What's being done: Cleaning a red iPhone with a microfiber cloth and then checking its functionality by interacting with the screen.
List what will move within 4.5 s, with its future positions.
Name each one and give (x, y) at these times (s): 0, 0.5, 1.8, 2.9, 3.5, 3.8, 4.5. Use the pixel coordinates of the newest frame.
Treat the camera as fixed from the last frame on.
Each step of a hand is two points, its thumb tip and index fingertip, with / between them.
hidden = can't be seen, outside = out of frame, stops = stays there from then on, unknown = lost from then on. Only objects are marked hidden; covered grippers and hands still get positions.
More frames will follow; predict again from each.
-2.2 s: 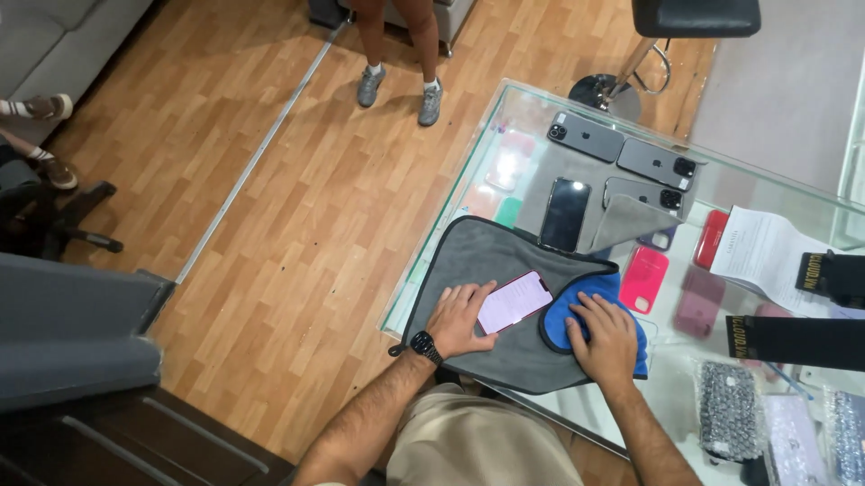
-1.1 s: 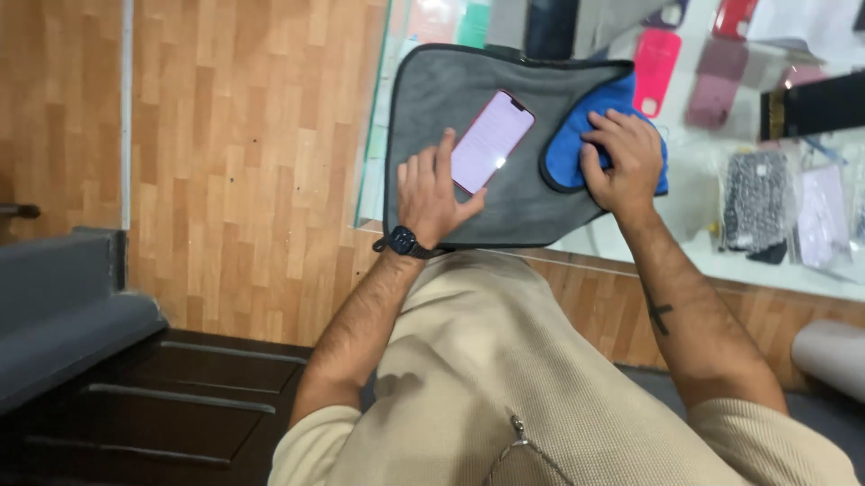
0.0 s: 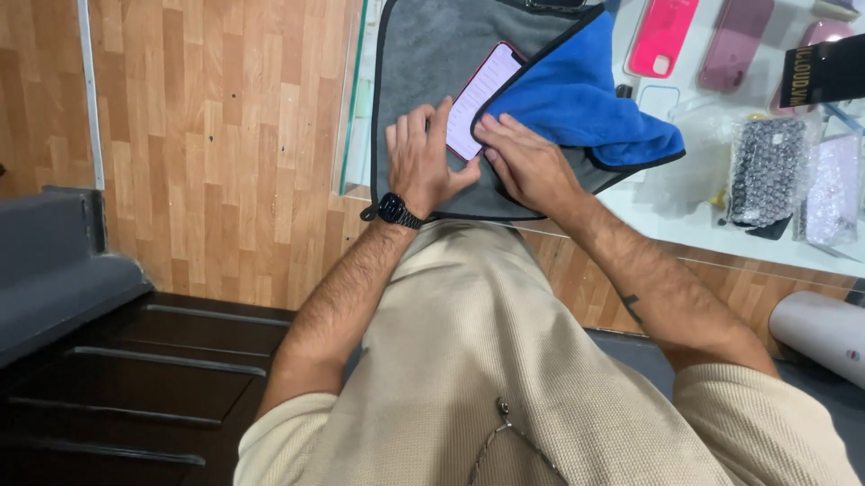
red iPhone: (480, 94) (477, 112) (471, 113) (462, 135) (481, 108) stops
left hand: (474, 163)/(448, 99) (476, 160)/(449, 107) (481, 159)/(448, 106) (471, 168)/(439, 98) (477, 162)/(439, 90) (475, 162)/(440, 90) (479, 162)/(425, 98)
right hand: (489, 150)/(476, 132) (508, 104)/(494, 85) (484, 89)/(480, 70) (467, 148)/(456, 132) (519, 101)/(509, 79) (491, 152)/(474, 129) (574, 112)/(570, 88)

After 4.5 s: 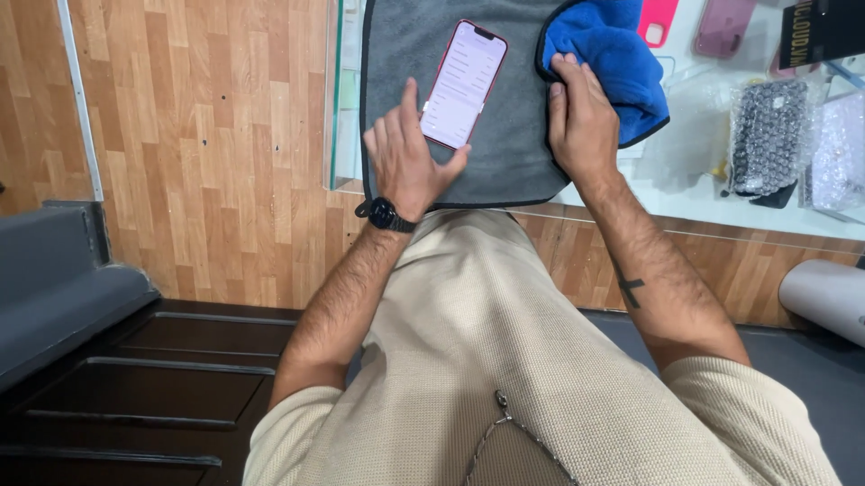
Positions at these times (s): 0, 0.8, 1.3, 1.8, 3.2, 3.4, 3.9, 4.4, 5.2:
red iPhone: (464, 84) (497, 106) (474, 102) (461, 114) (468, 113) stops
grey and blue microfiber cloth: (520, 89) (532, 87) (522, 86) (494, 80) (520, 87) stops
left hand: (467, 146)/(406, 83) (492, 67)/(552, 35) (449, 160)/(422, 74) (443, 159)/(412, 84) (446, 170)/(415, 100) stops
right hand: (560, 87)/(555, 62) (567, 86)/(559, 60) (551, 102)/(536, 77) (481, 116)/(470, 93) (549, 74)/(538, 47) (546, 76)/(538, 47) stops

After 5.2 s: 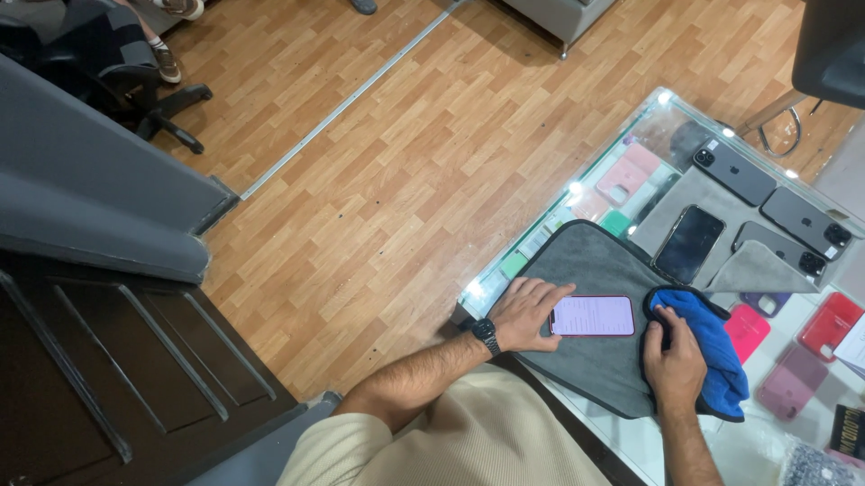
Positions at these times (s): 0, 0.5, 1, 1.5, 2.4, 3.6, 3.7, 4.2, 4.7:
left hand: (559, 337)/(572, 286) (557, 337)/(580, 281) (331, 26)/(333, 22) (61, 78)/(115, 56) (271, 351)/(265, 311) (303, 210)/(150, 133) (309, 217)/(147, 137) (312, 239)/(168, 128) (314, 243)/(196, 127)

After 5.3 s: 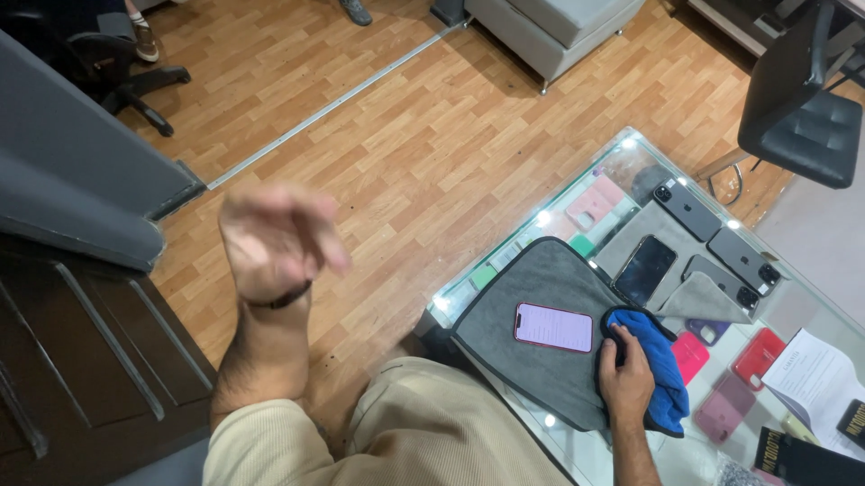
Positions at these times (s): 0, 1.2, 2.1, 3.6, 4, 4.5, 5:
left hand: (297, 269)/(285, 205) (303, 205)/(230, 137) (288, 316)/(202, 400) (128, 195)/(201, 215) (200, 150)/(301, 120) (318, 96)/(392, 111) (409, 96)/(426, 116)

